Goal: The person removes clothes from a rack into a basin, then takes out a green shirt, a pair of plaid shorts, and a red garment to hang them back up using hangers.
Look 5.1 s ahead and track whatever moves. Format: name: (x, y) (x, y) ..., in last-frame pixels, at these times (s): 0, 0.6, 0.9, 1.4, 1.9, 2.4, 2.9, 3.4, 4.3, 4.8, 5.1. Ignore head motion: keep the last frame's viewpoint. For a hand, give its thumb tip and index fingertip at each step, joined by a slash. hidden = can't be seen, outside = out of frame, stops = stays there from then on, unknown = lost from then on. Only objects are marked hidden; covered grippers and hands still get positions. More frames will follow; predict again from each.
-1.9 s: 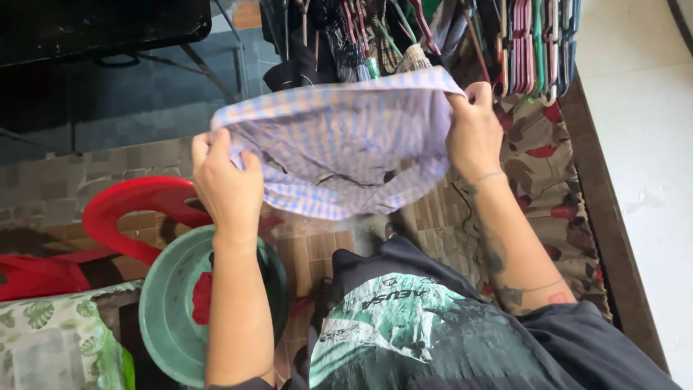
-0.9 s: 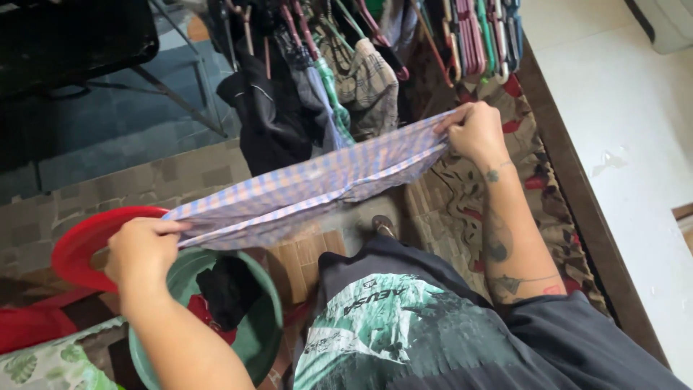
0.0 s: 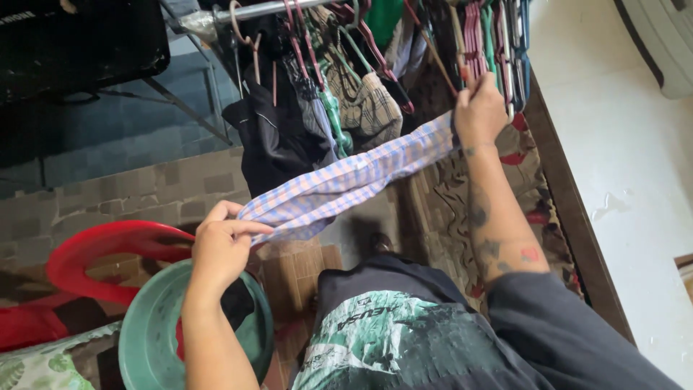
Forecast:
blue and peach plaid shorts: (346, 184) (359, 195) (390, 197) (356, 194) (324, 192) (335, 216) (314, 206) (342, 222) (362, 216) (418, 191) (444, 196)
tan and red hanger: (449, 38) (459, 57) (468, 54) (388, 132) (372, 164) (325, 145) (261, 136) (315, 179) (381, 183) (446, 159) (496, 168)
left hand: (245, 234)/(268, 222) (224, 208)/(235, 201) (247, 201)/(247, 183) (246, 188)/(228, 141) (234, 123)/(233, 116) (275, 149)/(272, 149) (212, 153)/(205, 159) (257, 176)/(251, 179) (290, 175)/(266, 157) (368, 175)/(359, 177) (406, 179)/(398, 176)
right hand: (465, 87)/(476, 86) (516, 120)/(520, 113) (562, 134)/(562, 124) (515, 169)/(509, 148) (477, 180)/(464, 163) (450, 186)/(454, 160) (449, 193)/(446, 182) (411, 118)/(408, 118) (401, 178)/(403, 176) (470, 167)/(474, 146) (486, 185)/(491, 167)

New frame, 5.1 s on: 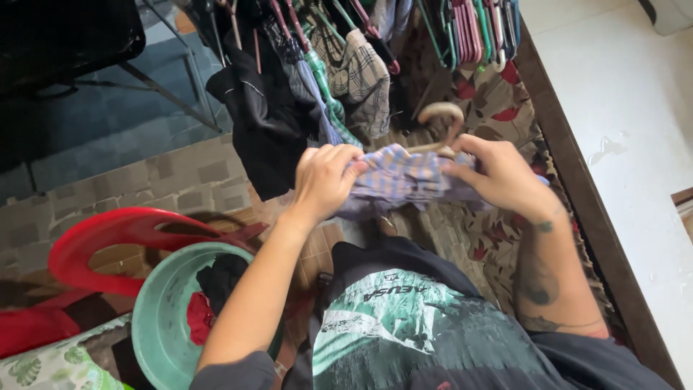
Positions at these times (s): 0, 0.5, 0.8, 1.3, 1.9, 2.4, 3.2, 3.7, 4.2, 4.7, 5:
blue and peach plaid shorts: (406, 180) (480, 160) (479, 144) (476, 148) (391, 125) (388, 122) (361, 138) (349, 63) (390, 107) stops
tan and red hanger: (442, 145) (515, 111) (523, 98) (518, 99) (383, 50) hidden hidden (361, 41) stops
pink plastic hanger: (369, 26) (348, 13) (319, 7) (386, 2) hidden hidden hidden (447, 40) (379, 46) hidden hidden
left hand: (367, 164)/(361, 161) (378, 68)/(373, 50) (352, 44)/(321, 24) (413, 43)/(382, 37) (374, 109)/(368, 112) (389, 114)/(381, 111) (360, 128)/(359, 109) (385, 113)/(386, 85) (367, 125)/(363, 97) (277, 193)/(276, 185) (263, 279)/(261, 278)
right hand: (446, 167)/(451, 150) (492, 166)/(503, 150) (493, 168)/(501, 154) (494, 173)/(500, 163) (420, 86)/(414, 75) (413, 61)/(406, 63) (375, 79)/(385, 51) (447, 99)/(468, 59) (389, 98)/(391, 88) (289, 179)/(278, 167) (282, 260)/(273, 254)

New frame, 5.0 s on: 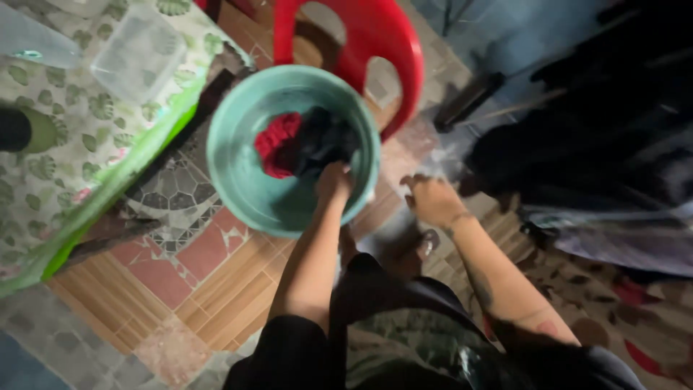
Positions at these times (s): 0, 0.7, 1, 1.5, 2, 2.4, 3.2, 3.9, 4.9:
red underwear: (278, 144) (305, 129) (420, 153) outside outside outside outside outside outside
left hand: (350, 173)/(346, 169) (306, 140)/(301, 140) (401, 164)/(410, 156) outside outside outside outside outside/(686, 244) outside
right hand: (409, 197)/(404, 182) (409, 204)/(403, 195) (417, 189)/(435, 166) (690, 375)/outside outside outside outside outside outside

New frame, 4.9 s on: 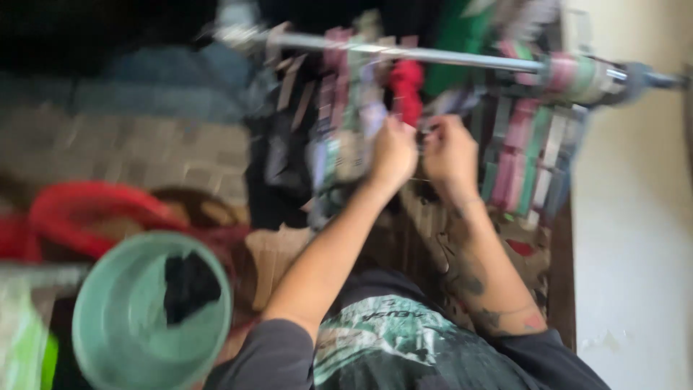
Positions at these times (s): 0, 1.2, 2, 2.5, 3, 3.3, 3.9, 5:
black underwear: (189, 286) (212, 271) (202, 245) (309, 218) (337, 222) (372, 229) (368, 228) (365, 244)
pink plastic hanger: (397, 103) hidden hidden (372, 106) stops
left hand: (403, 121)/(403, 125) (231, 298)/(223, 299) (194, 236)/(197, 207) (237, 185)/(241, 177) (298, 177)/(282, 177) (333, 210)/(318, 197) (368, 192)/(370, 205) (336, 254)/(339, 238)
right hand: (431, 133)/(432, 121) (250, 272)/(247, 267) (274, 229)/(272, 230) (387, 142)/(387, 155) (406, 167)/(421, 142) (415, 169)/(404, 164) (382, 220)/(384, 169) (391, 214)/(383, 209)

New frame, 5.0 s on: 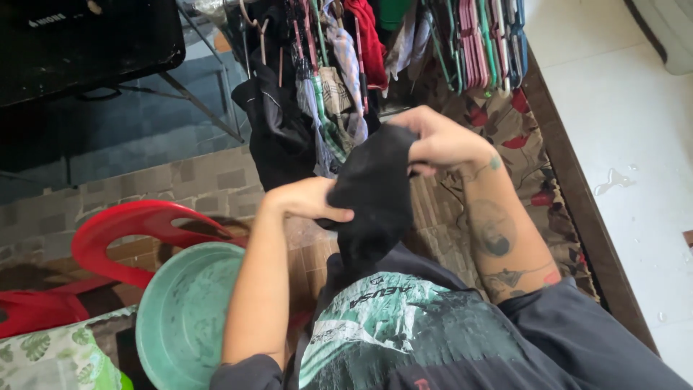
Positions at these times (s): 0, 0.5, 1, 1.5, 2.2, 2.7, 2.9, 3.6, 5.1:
black underwear: (374, 195) (364, 180) (357, 185) (376, 178) (394, 166) (395, 162) (398, 163) (410, 172) (408, 188)
pink plastic hanger: (468, 46) (468, 46) (468, 46) (468, 46) (464, 35) (449, 35) (451, 31) (497, 59) (430, 128)
left hand: (350, 217)/(351, 203) (312, 125)/(333, 128) (292, 134)/(316, 130) (308, 137)/(319, 135) (370, 154)/(377, 157) (374, 154)/(381, 159) (374, 156)/(382, 161) (368, 138)/(372, 133) (346, 136)/(323, 130)
right hand: (396, 162)/(387, 159) (424, 201)/(420, 185) (440, 137)/(436, 128) (456, 128)/(452, 136) (458, 88)/(466, 79) (436, 95)/(449, 94) (441, 91)/(452, 90) (511, 134)/(511, 137) (511, 214)/(511, 180)

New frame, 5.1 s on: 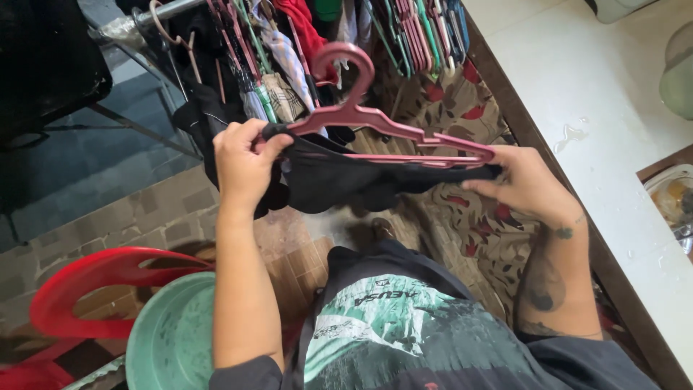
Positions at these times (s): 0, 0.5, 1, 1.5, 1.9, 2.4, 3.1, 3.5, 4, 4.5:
black underwear: (363, 179) (360, 169) (357, 195) (383, 193) (401, 194) (403, 147) (365, 175) (352, 173) (338, 181) (383, 203)
pink plastic hanger: (352, 117) (335, 118) (359, 130) (405, 160) (438, 133) (414, 82) (368, 124) (352, 128) (341, 139) (387, 181)
left hand: (292, 136)/(269, 134) (277, 141)/(251, 147) (293, 142)/(271, 148) (338, 165)/(322, 150) (341, 148)/(336, 134) (328, 152)/(328, 137) (314, 156)/(316, 142) (318, 146)/(314, 123) (317, 139)/(317, 128) (309, 133)/(308, 125)
right hand: (465, 188)/(461, 155) (479, 144)/(480, 132) (458, 146)/(445, 135) (432, 180)/(433, 174) (459, 164)/(458, 160) (418, 123)/(414, 100) (382, 160)/(382, 140) (367, 165)/(366, 141) (354, 186)/(353, 153) (426, 218)/(412, 180)

